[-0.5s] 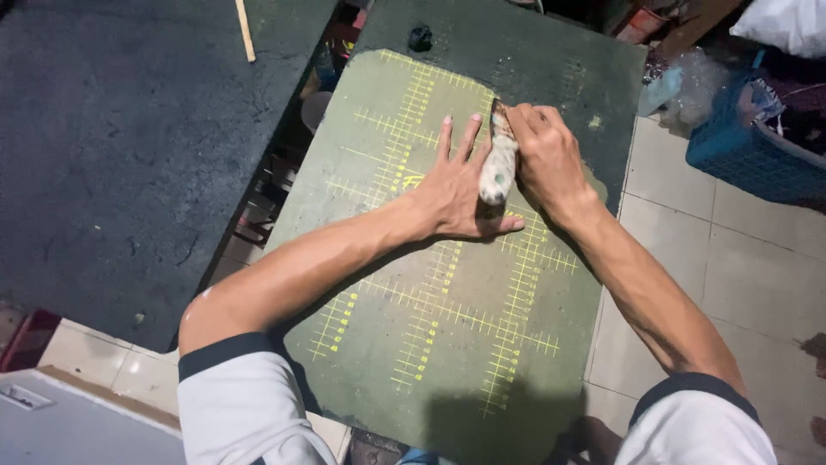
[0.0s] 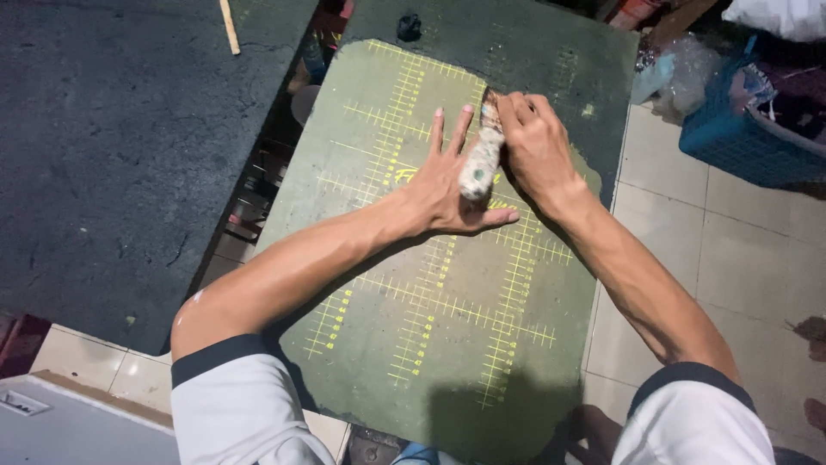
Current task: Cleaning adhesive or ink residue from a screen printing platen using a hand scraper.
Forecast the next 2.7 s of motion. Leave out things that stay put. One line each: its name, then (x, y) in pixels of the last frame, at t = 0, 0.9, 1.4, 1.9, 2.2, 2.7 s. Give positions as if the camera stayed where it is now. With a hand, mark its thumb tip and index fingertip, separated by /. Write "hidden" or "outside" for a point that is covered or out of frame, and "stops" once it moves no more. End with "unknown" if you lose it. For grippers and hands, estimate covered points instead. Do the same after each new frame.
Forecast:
hand scraper with white paint-caked handle: (485, 147) (476, 138) (486, 140) (497, 126) (508, 133) (506, 130)
right hand: (514, 124)/(502, 111) (509, 123)/(504, 113) (508, 120)/(498, 105) (497, 98)/(484, 78) (495, 104)/(480, 90) (493, 105)/(474, 87)

